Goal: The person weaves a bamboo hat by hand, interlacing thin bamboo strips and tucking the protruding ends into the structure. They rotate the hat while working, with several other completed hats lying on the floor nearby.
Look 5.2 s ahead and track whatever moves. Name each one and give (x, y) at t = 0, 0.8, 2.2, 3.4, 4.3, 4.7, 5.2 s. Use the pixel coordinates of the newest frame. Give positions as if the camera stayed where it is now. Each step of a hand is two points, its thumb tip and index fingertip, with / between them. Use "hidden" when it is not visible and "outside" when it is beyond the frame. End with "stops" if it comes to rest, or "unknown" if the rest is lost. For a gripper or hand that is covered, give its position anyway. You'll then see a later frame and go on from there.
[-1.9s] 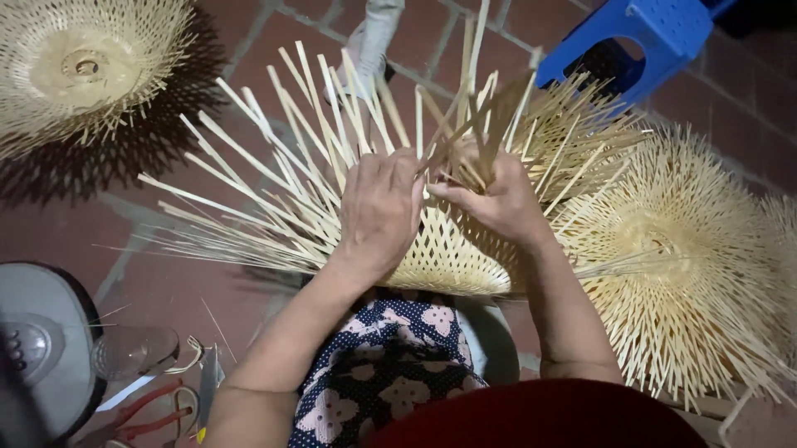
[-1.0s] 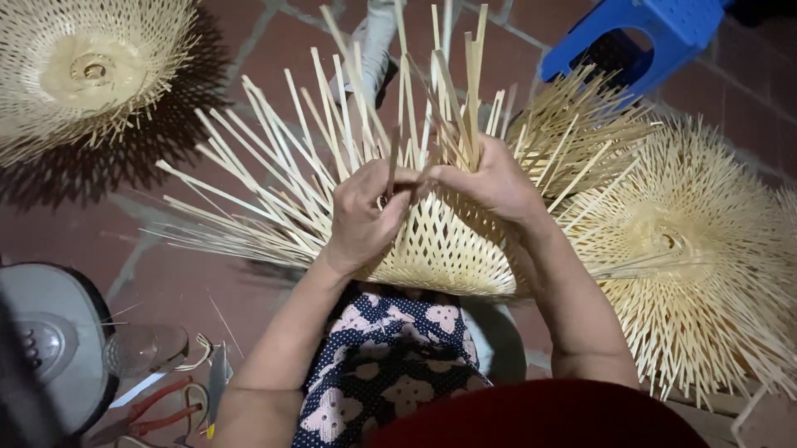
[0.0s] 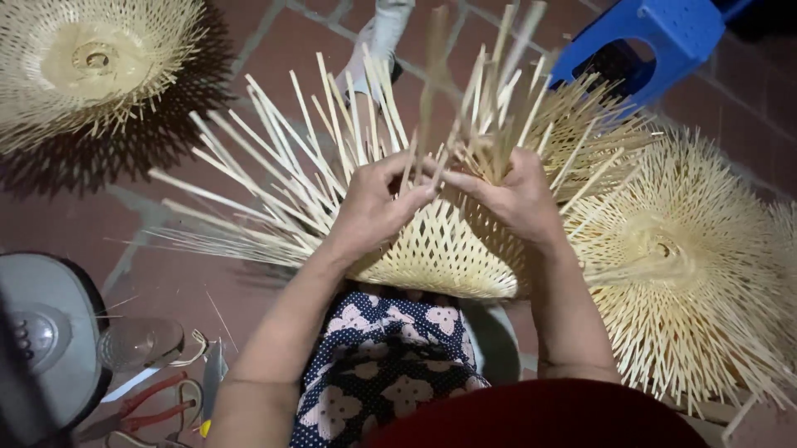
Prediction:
left hand: (434, 192)/(439, 181) (429, 191)/(428, 172) (408, 166)/(407, 177) (408, 176)/(424, 166) (431, 190)/(429, 157) (436, 187)/(439, 185) (443, 189)/(445, 184)
right hand: (455, 175)/(461, 172) (463, 188)/(464, 185) (443, 171)/(438, 166) (451, 187)/(441, 166) (466, 154)/(460, 156) (451, 132)/(447, 97) (479, 199)/(513, 154)

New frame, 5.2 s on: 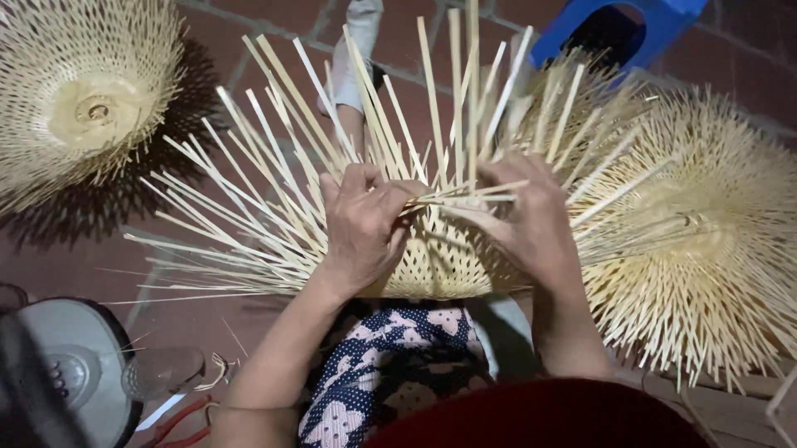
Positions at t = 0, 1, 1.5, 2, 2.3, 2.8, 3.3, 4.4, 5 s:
left hand: (421, 198)/(422, 194) (384, 200)/(381, 122) (409, 197)/(407, 167) (411, 195)/(411, 185) (401, 210)/(395, 177) (416, 206)/(423, 197) (409, 205)/(420, 189) (408, 212)/(425, 207) (414, 216)/(421, 183)
right hand: (460, 204)/(490, 155) (423, 212)/(426, 199) (436, 195)/(428, 192) (445, 172)/(437, 178) (458, 174)/(444, 179) (476, 191)/(492, 160) (441, 217)/(441, 207) (444, 201)/(434, 203) (460, 224)/(470, 222)

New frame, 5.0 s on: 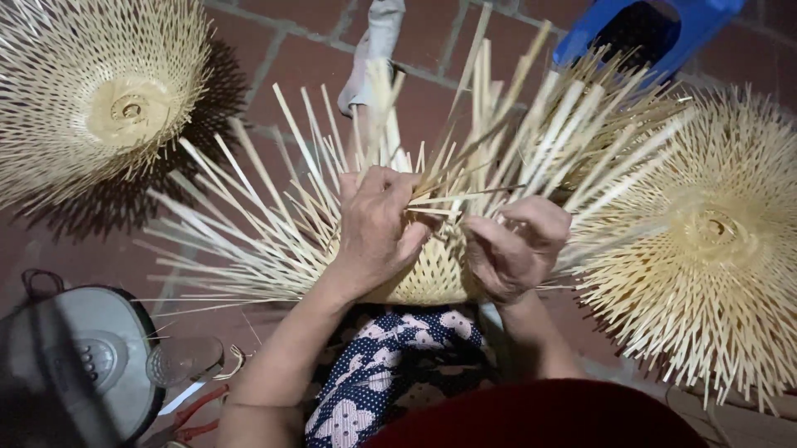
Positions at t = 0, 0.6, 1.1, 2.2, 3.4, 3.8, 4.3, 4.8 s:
partly woven bamboo hat with long loose strips: (426, 251) (437, 254) (443, 253) (445, 251) (442, 252) (443, 254) (442, 248) (452, 252)
left hand: (424, 212)/(431, 179) (436, 215)/(436, 207) (438, 214)/(440, 208) (462, 217)/(465, 204) (464, 204)/(448, 196) (459, 197)/(454, 197) (458, 201)/(445, 195) (474, 212)/(472, 211)
right hand: (470, 223)/(480, 221) (466, 214)/(473, 209) (466, 209)/(467, 205) (479, 189)/(481, 181) (472, 199)/(481, 185) (471, 221)/(480, 200) (472, 192)/(475, 189) (487, 181)/(482, 148)

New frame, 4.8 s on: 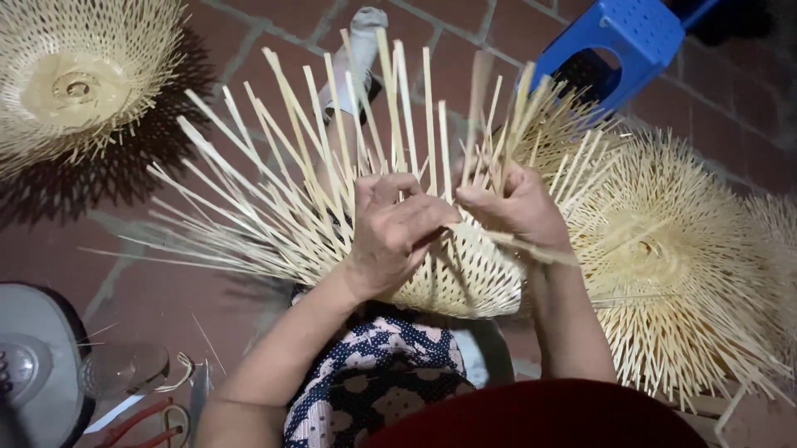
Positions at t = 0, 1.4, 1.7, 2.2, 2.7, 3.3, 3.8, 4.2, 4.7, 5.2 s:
partly woven bamboo hat with long loose strips: (436, 255) (435, 254) (429, 252) (433, 254) (437, 230) (463, 216) (441, 255) (490, 126) (420, 213) (385, 241)
left hand: (459, 217)/(457, 216) (458, 216)/(459, 215) (442, 200)/(441, 198) (443, 208)/(444, 204) (405, 184)/(381, 136) (409, 209)/(413, 190) (390, 206)/(390, 209) (445, 57)/(447, 41) (389, 173)/(383, 181) (357, 207)/(334, 179)
right hand: (470, 189)/(465, 159) (484, 167)/(477, 141) (453, 204)/(459, 197) (448, 200)/(459, 199) (509, 179)/(501, 187) (540, 198)/(543, 182) (517, 168)/(514, 164) (482, 158)/(475, 158) (443, 145)/(430, 146) (423, 159)/(414, 159)

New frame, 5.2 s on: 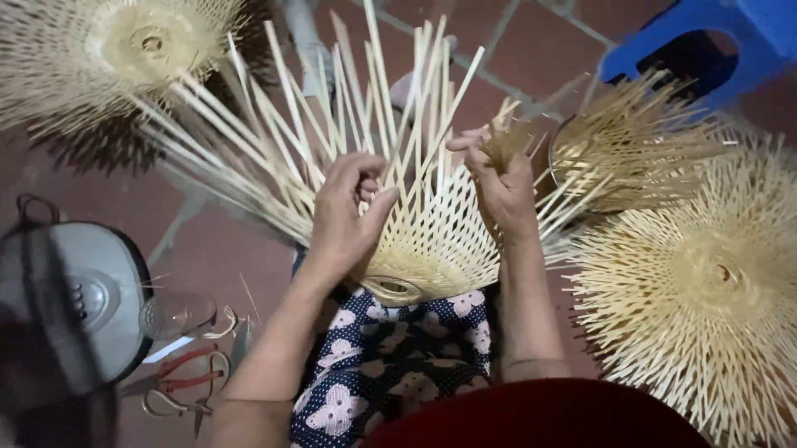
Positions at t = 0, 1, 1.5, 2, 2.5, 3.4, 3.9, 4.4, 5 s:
left hand: (395, 191)/(375, 160) (401, 200)/(392, 162) (409, 206)/(405, 177) (417, 213)/(418, 194) (425, 221)/(425, 207) (421, 225)/(421, 208) (418, 224)/(416, 214) (421, 224)/(421, 212) (425, 227)/(424, 205)
right hand: (471, 150)/(462, 148) (466, 160)/(466, 149) (469, 155)/(466, 137) (465, 164)/(461, 146) (453, 161)/(476, 119) (456, 157)/(482, 112) (466, 160)/(468, 132) (470, 171)/(483, 160) (464, 165)/(467, 151)

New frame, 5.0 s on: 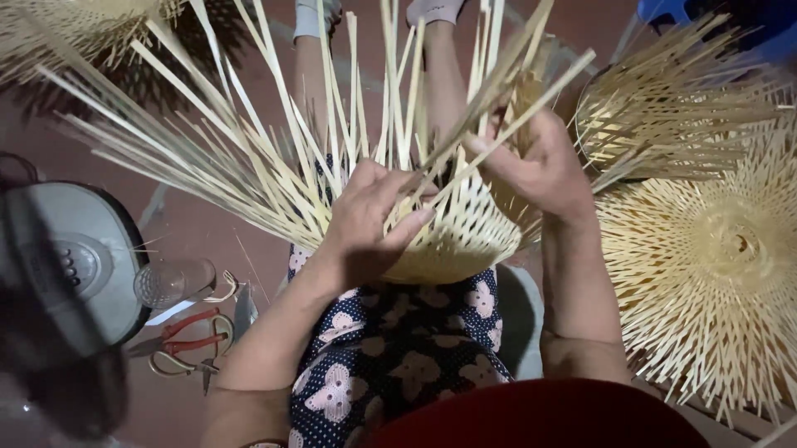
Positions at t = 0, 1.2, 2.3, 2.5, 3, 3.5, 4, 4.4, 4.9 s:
partly woven bamboo hat with long loose strips: (430, 219) (420, 221) (415, 215) (418, 218) (425, 237) (420, 236) stops
left hand: (425, 214)/(424, 188) (417, 201)/(426, 194) (418, 195)/(432, 190) (429, 209)/(439, 202) (439, 221)/(436, 206) (433, 227)/(433, 233) (444, 247)/(433, 214) (435, 234)/(440, 222) (440, 231)/(425, 211)
right hand: (469, 143)/(472, 125) (463, 167)/(468, 158) (447, 167)/(458, 143) (445, 165)/(455, 144) (466, 200)/(479, 187) (479, 188)/(489, 189) (459, 201)/(465, 199) (464, 214)/(471, 213) (476, 180)/(493, 182)

